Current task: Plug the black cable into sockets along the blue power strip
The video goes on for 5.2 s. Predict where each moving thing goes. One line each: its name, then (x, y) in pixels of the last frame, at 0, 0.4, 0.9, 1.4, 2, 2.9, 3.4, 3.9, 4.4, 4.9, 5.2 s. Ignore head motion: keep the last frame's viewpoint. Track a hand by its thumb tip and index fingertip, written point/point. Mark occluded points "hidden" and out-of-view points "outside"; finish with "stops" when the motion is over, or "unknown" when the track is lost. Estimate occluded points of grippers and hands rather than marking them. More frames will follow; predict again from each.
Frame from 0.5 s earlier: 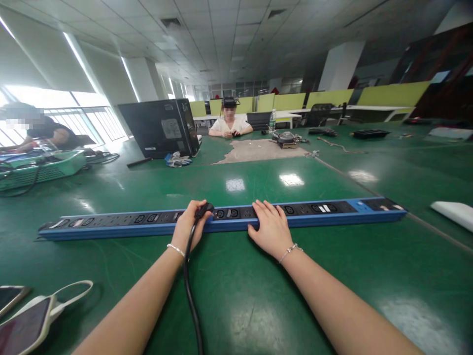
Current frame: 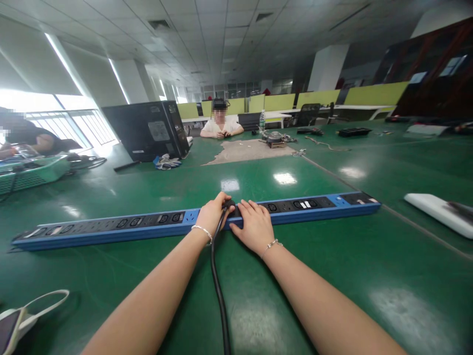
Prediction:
black power cable with plug: (227, 206) (230, 206) (231, 211) (232, 214) (228, 213) (227, 211) (227, 211) (281, 192) (287, 200) stops
left hand: (231, 208)/(230, 200) (233, 210)/(232, 202) (231, 211)/(231, 209) (228, 214)/(233, 210) (222, 218)/(226, 206) stops
right hand: (232, 223)/(237, 205) (233, 223)/(237, 205) (235, 221)/(231, 200) (233, 223)/(230, 203) (231, 218)/(225, 202) (227, 215)/(225, 204) (228, 214)/(225, 206) (278, 194)/(278, 186) (288, 200)/(283, 195) (286, 204)/(282, 197) (285, 205)/(281, 198)

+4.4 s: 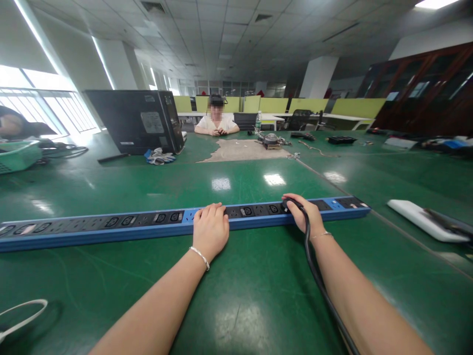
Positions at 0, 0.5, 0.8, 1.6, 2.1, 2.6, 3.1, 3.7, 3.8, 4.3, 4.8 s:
black power cable with plug: (288, 202) (289, 204) (288, 206) (291, 203) (329, 199) (327, 202) (339, 195) (342, 198) (342, 198) stops
right hand: (289, 202)/(284, 197) (288, 206)/(283, 199) (287, 207)/(282, 199) (289, 202)/(287, 196) (329, 199)/(326, 197) (322, 203)/(323, 197) (340, 197)/(336, 193) (342, 198)/(338, 195) (339, 198)/(336, 195) (336, 201)/(333, 197) (336, 202)/(334, 197)

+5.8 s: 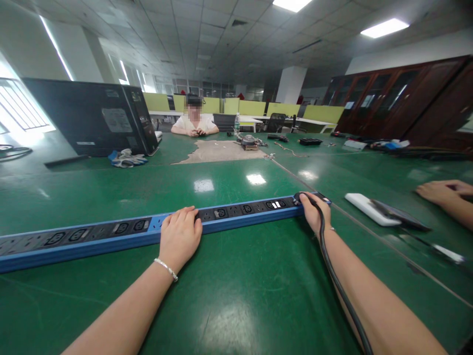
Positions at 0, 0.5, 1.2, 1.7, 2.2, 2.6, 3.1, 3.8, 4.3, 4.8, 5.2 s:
black power cable with plug: (302, 196) (297, 196) (297, 198) (296, 199) (304, 193) (267, 200) (262, 202) (262, 205) (262, 206) (271, 199) (218, 208)
right hand: (302, 195)/(300, 194) (294, 195)/(293, 194) (295, 196)/(294, 197) (293, 200)/(293, 196) (304, 194)/(301, 192) (267, 198)/(264, 199) (259, 200)/(258, 202) (259, 207)/(261, 201) (259, 209)/(260, 196) (268, 200)/(271, 194) (215, 212)/(215, 204)

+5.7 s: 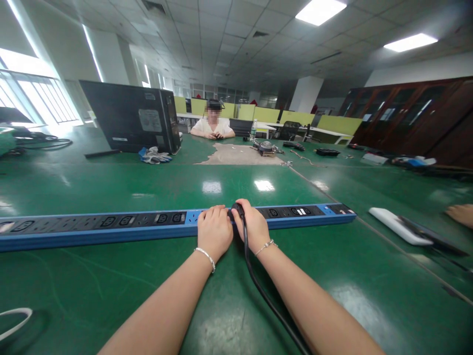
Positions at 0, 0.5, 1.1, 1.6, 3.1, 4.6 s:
black power cable with plug: (238, 208) (237, 212) (242, 221) (241, 221) (192, 196) (191, 220)
left hand: (227, 216)/(228, 212) (230, 217)/(236, 205) (232, 227)/(244, 210) (238, 222)/(246, 209) (201, 199)/(200, 189) (197, 219)/(199, 209)
right hand: (235, 210)/(236, 204) (234, 214)/(235, 209) (240, 223)/(235, 209) stops

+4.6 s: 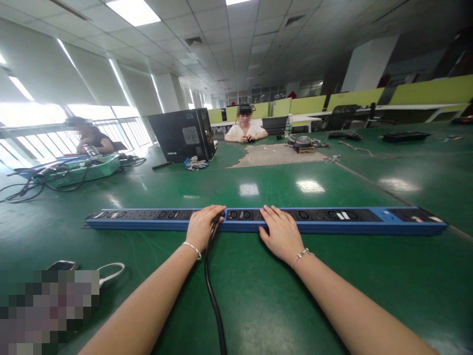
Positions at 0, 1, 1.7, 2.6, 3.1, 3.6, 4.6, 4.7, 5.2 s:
black power cable with plug: (218, 217) (188, 198) (179, 212) (180, 215) (181, 214) (180, 214) (168, 198) (176, 206) (215, 210)
left hand: (222, 217)/(225, 208) (192, 199)/(191, 191) (182, 213)/(184, 206) (182, 218)/(187, 209) (180, 207)/(177, 205) (180, 214)/(183, 212) (168, 196)/(166, 197) (178, 202)/(177, 204) (219, 208)/(215, 209)

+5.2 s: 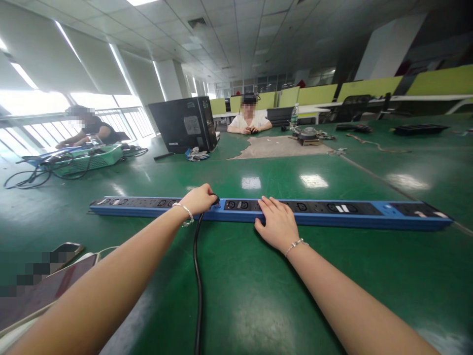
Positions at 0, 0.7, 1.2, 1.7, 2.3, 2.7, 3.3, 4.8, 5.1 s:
black power cable with plug: (213, 199) (216, 202) (216, 199) (214, 200) (244, 202) (254, 202) (256, 203) (262, 210) (258, 207)
left hand: (217, 198)/(213, 198) (220, 201)/(217, 200) (220, 201)/(217, 200) (220, 200)/(216, 200) (246, 199)/(244, 199) (256, 198)/(253, 198) (260, 200)/(256, 198) (260, 202)/(258, 203) (250, 207)/(257, 197)
right hand: (259, 218)/(258, 201) (260, 218)/(259, 201) (262, 217)/(261, 200) (267, 219)/(271, 199) (267, 219)/(272, 198) (267, 218)/(272, 198) (267, 218)/(272, 198) (261, 216)/(259, 196) (256, 213)/(259, 198)

